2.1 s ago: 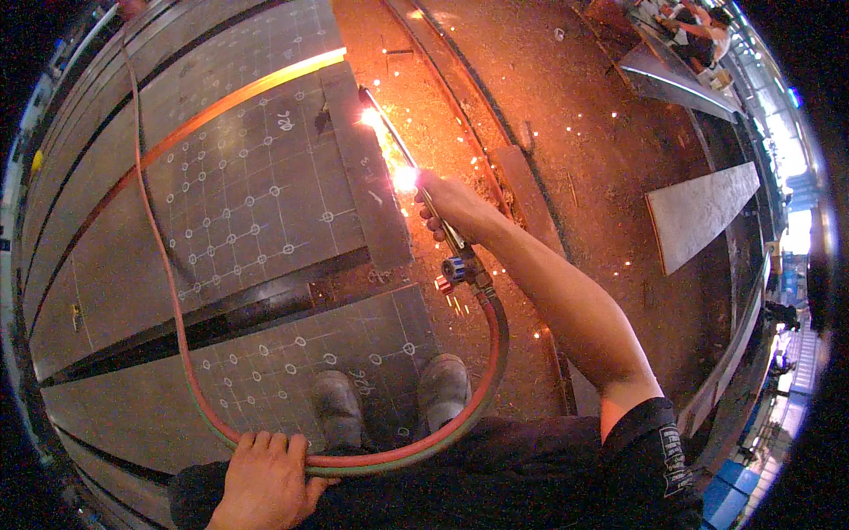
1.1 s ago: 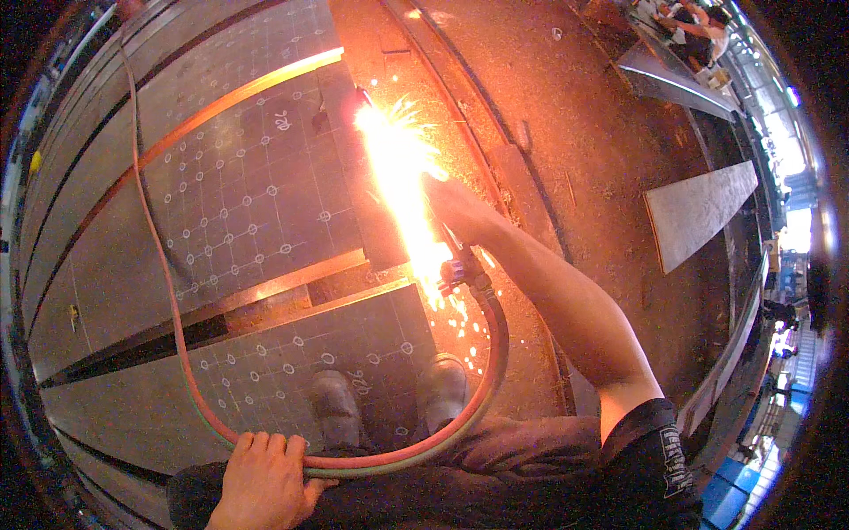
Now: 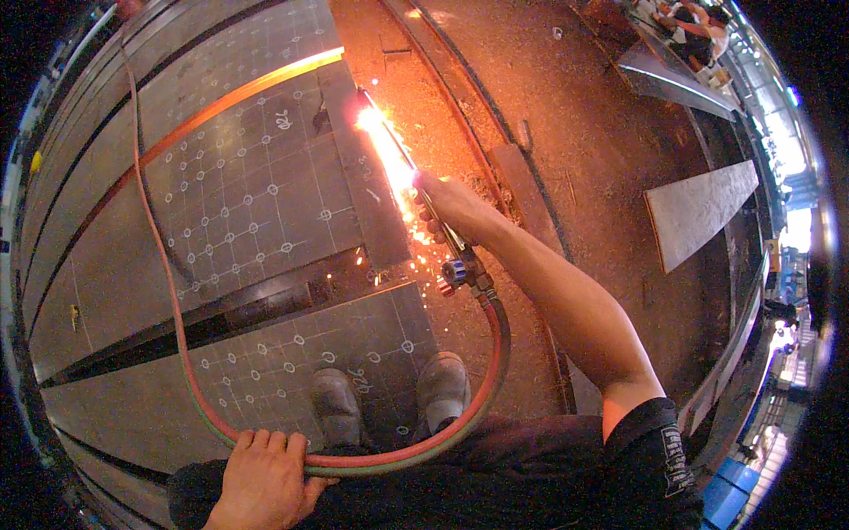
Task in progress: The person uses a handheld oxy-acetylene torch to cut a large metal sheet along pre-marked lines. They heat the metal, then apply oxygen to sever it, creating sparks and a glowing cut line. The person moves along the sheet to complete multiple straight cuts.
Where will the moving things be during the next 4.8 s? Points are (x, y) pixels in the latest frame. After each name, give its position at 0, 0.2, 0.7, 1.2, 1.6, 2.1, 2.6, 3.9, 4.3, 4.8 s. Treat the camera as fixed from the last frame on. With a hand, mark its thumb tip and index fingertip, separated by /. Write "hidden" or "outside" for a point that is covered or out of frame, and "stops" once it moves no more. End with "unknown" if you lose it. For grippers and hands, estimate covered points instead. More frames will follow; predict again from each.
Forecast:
right hand: (414, 186)/(417, 201) (418, 184)/(420, 204) (414, 196)/(417, 204) (415, 183)/(421, 207) (418, 184)/(422, 211) (415, 186)/(421, 212) (417, 189)/(423, 215) stops

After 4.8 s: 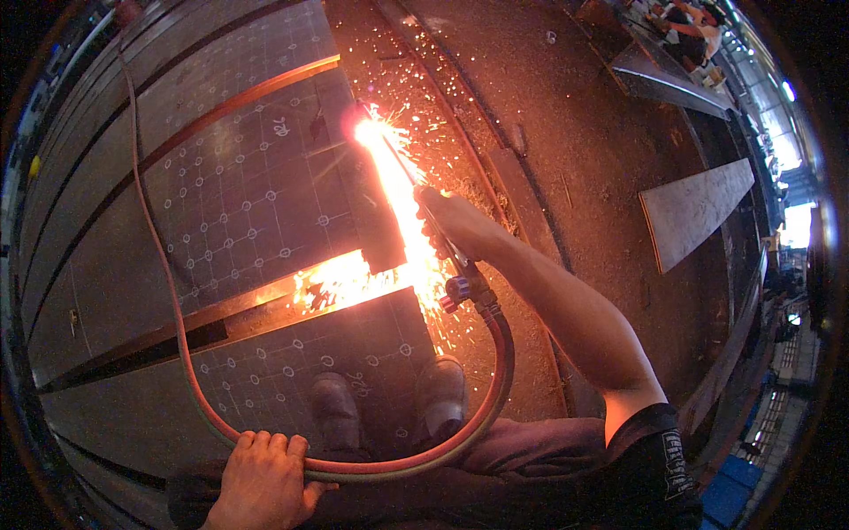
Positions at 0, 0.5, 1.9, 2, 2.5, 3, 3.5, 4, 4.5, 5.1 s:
oxy-acetylene cutting torch: (424, 209) (424, 210) (425, 211) (427, 211) (429, 214) (426, 218) (435, 176) (443, 229) (422, 233) (428, 219)
red and green twin gas hose: (317, 469) (316, 470) (316, 470) (317, 471) (317, 471) (315, 471) (302, 451) (320, 443) (333, 428) (332, 434)
left hand: (333, 492)/(296, 458) (332, 490)/(298, 457) (330, 492)/(296, 457) (326, 491)/(297, 455) (323, 493)/(299, 455) (333, 491)/(297, 457) (315, 470)/(285, 439) (330, 461)/(304, 431) (346, 444)/(325, 415) (344, 450)/(318, 424)
right hand: (416, 199)/(419, 223) (412, 201)/(420, 225) (417, 193)/(422, 223) (418, 194)/(423, 223) (421, 199)/(423, 227) (422, 207)/(427, 228) (437, 156)/(429, 198) (435, 238)/(441, 242) (415, 251)/(429, 241) (428, 214)/(422, 231)

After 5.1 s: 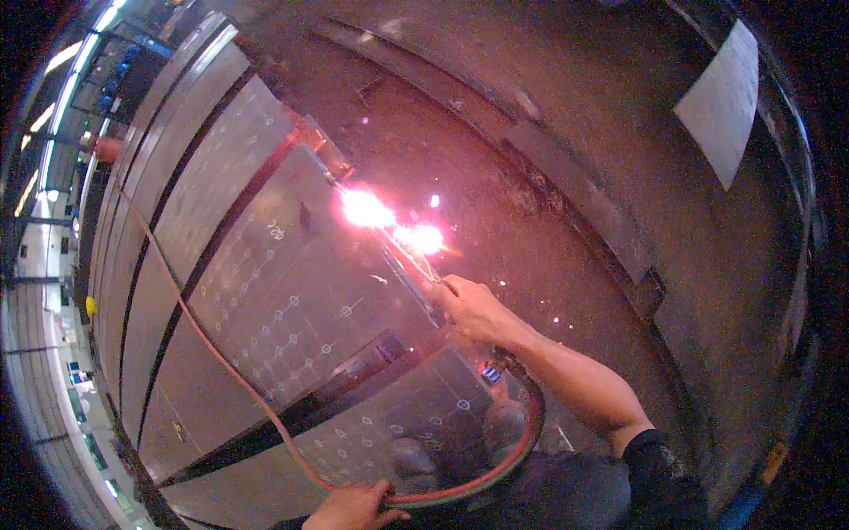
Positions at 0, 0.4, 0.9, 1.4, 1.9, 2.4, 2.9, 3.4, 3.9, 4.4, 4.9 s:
oxy-acetylene cutting torch: (436, 284) (431, 294) (437, 297) (444, 295) (441, 289) (464, 293) (448, 286) (516, 213) (530, 178) (485, 203) (489, 228)
red and green twin gas hose: (398, 501) (394, 509) (393, 511) (391, 511) (398, 497) (411, 498) (416, 489) (385, 504) (372, 491) (358, 502) outside
left hand: (408, 514)/(387, 493) (405, 523)/(380, 501) (406, 525)/(380, 504) (399, 524)/(379, 502) (406, 509)/(387, 489) (412, 509)/(400, 491) (413, 499)/(402, 483) (394, 521)/(380, 499) (377, 507)/(369, 488) (361, 517)/(353, 495) outside/(331, 529)
right hand: (429, 286)/(439, 292) (425, 292)/(441, 307) (429, 297)/(439, 305) (430, 304)/(453, 298) (443, 309)/(457, 294) (462, 310)/(472, 297) (453, 303)/(458, 287) (526, 215)/(509, 232) (539, 161)/(521, 184) (460, 166)/(472, 199) (433, 184)/(466, 221)

